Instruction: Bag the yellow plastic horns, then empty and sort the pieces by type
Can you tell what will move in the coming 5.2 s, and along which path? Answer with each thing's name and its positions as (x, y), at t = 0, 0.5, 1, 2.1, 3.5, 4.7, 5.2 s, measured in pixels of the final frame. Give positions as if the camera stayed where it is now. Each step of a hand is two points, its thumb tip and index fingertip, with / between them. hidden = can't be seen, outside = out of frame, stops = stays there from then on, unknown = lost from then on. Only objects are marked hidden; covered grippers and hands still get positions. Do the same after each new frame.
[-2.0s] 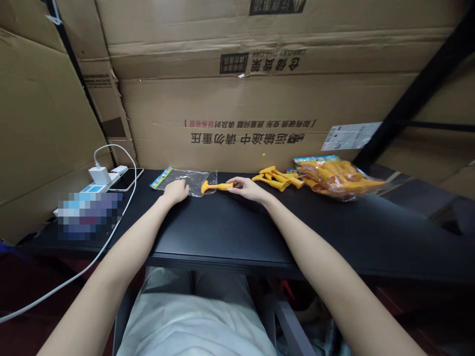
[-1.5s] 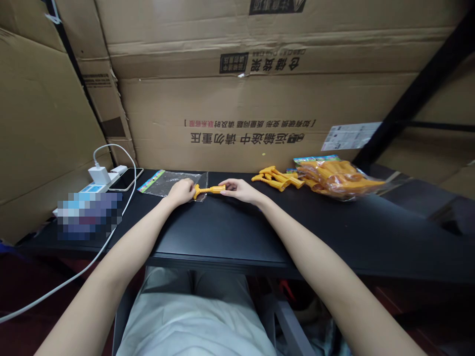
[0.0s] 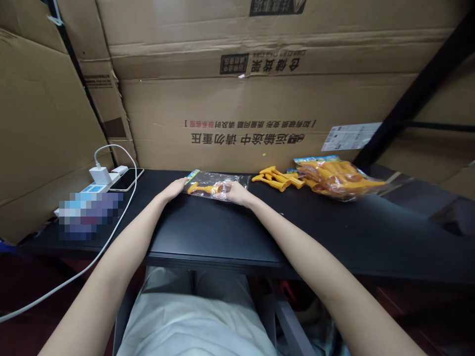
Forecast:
clear plastic bag with blue header: (214, 186) (218, 186) (218, 186) (197, 186) (218, 195) (210, 190) (197, 183)
yellow plastic horn: (203, 189) (200, 188) (200, 189) (189, 192) (207, 199) (202, 195) (189, 189)
yellow plastic horn: (266, 180) (266, 180) (266, 180) (260, 181) (214, 187) hidden (187, 178)
left hand: (187, 177)/(193, 182) (188, 175)/(195, 179) (187, 175)/(194, 182) (183, 183)/(186, 186) (204, 190)/(208, 188) (196, 187)/(197, 187) (182, 184)/(181, 186)
right hand: (213, 196)/(214, 192) (211, 197)/(212, 192) (212, 198)/(211, 193) (264, 187)/(262, 182) (218, 191)/(214, 185) unknown

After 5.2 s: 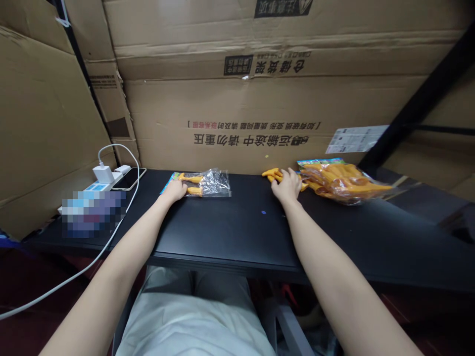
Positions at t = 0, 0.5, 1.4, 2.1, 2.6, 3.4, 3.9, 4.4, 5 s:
clear plastic bag with blue header: (199, 184) (197, 183) (196, 183) (196, 182) (197, 183) (206, 191) (206, 193) (206, 191) (202, 188)
yellow plastic horn: (192, 191) (192, 191) (192, 191) (192, 191) (192, 191) (202, 199) (203, 200) (202, 197) (197, 195)
yellow plastic horn: (191, 179) (191, 179) (191, 179) (191, 179) (191, 179) (203, 186) (205, 189) (204, 187) (198, 185)
yellow plastic horn: (276, 176) (277, 178) (238, 187) (247, 186) (232, 187) (231, 187) (220, 187) (209, 182) (202, 180)
left hand: (184, 184)/(183, 186) (183, 183)/(181, 186) (182, 184)/(180, 182) (181, 184)/(178, 183) (183, 185)/(180, 186) (197, 191)/(204, 184) (198, 189)/(197, 181) (198, 187)/(194, 177) unknown
right hand: (275, 180)/(279, 170) (275, 185)/(279, 179) (242, 190)/(234, 184) (249, 189)/(250, 188) (235, 190)/(232, 188) (233, 190)/(232, 190) (227, 189)/(226, 192) (222, 188)/(217, 184) (282, 182)/(285, 174)

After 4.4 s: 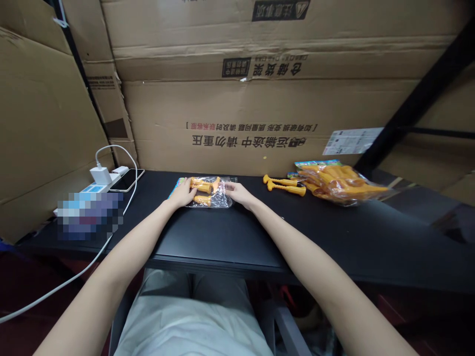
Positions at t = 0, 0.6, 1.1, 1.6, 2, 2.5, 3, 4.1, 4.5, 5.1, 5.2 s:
yellow plastic horn: (288, 188) (285, 186) (264, 182) (242, 177) (225, 185) (220, 186) (212, 189) (207, 190) stops
yellow plastic horn: (281, 181) (281, 181) (281, 181) (281, 181) (281, 181) (281, 181) (281, 181) (276, 183) (261, 196) (251, 192) (247, 187)
right hand: (221, 189)/(215, 185) (280, 184)/(283, 175) unknown

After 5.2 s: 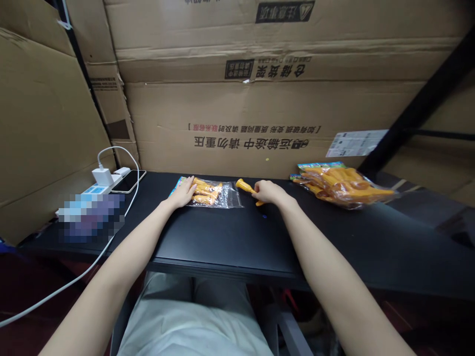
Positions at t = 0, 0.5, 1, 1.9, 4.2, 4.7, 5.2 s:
clear plastic bag with blue header: (208, 193) (207, 192) (209, 193) (213, 196) (203, 203) (200, 210) (204, 213)
yellow plastic horn: (200, 199) (200, 199) (200, 199) (205, 202) (216, 203) (217, 207) (219, 206)
yellow plastic horn: (249, 190) (235, 192) (230, 192) (219, 196) hidden hidden hidden
left hand: (195, 185)/(194, 178) (196, 185)/(196, 180) (197, 184)/(196, 179) (201, 187)/(201, 179) (189, 181)/(189, 186) (191, 184)/(187, 185) (183, 190)/(191, 190)
right hand: (254, 196)/(254, 195) (239, 195)/(237, 194) (232, 196)/(231, 194) (223, 194)/(222, 192) (223, 191)/(225, 190) (218, 191)/(221, 191) (225, 195)/(225, 193)

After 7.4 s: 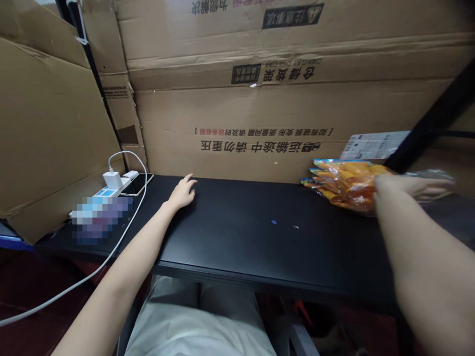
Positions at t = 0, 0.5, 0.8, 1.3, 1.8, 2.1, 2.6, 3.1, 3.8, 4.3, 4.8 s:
clear plastic bag with blue header: (358, 178) (364, 179) (364, 179) (364, 179) (364, 179) (364, 179) (364, 179) (360, 175) (354, 175) (312, 174) (245, 196)
left hand: (193, 190)/(197, 182) (152, 181)/(137, 169) (147, 186)/(131, 180) (189, 189)/(187, 181) (191, 198)/(191, 193) unknown
right hand: (374, 167)/(426, 151) (295, 176)/(307, 156) (262, 201)/(258, 185) (258, 204)/(252, 200) (258, 205)/(251, 201) (259, 205)/(252, 201) (292, 174)/(289, 161) (324, 178)/(351, 168) (341, 170)/(341, 171) (307, 172)/(306, 167) (240, 201)/(236, 200)

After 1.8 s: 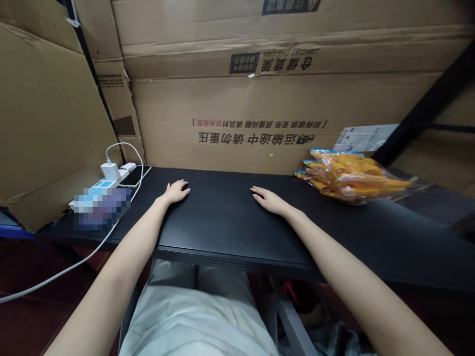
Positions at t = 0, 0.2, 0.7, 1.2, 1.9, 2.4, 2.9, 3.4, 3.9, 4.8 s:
clear plastic bag with blue header: (351, 169) (351, 169) (351, 169) (349, 165) (343, 165) (304, 164) (241, 185) (221, 183) (229, 176) (237, 161)
right hand: (253, 195)/(247, 191) (254, 195)/(248, 191) (286, 164)/(284, 152) (317, 168)/(342, 159) (332, 161)/(333, 162) (301, 163)/(300, 158) (236, 191)/(233, 190) (235, 186)/(225, 180) (240, 183)/(235, 173) (254, 143)/(255, 147)

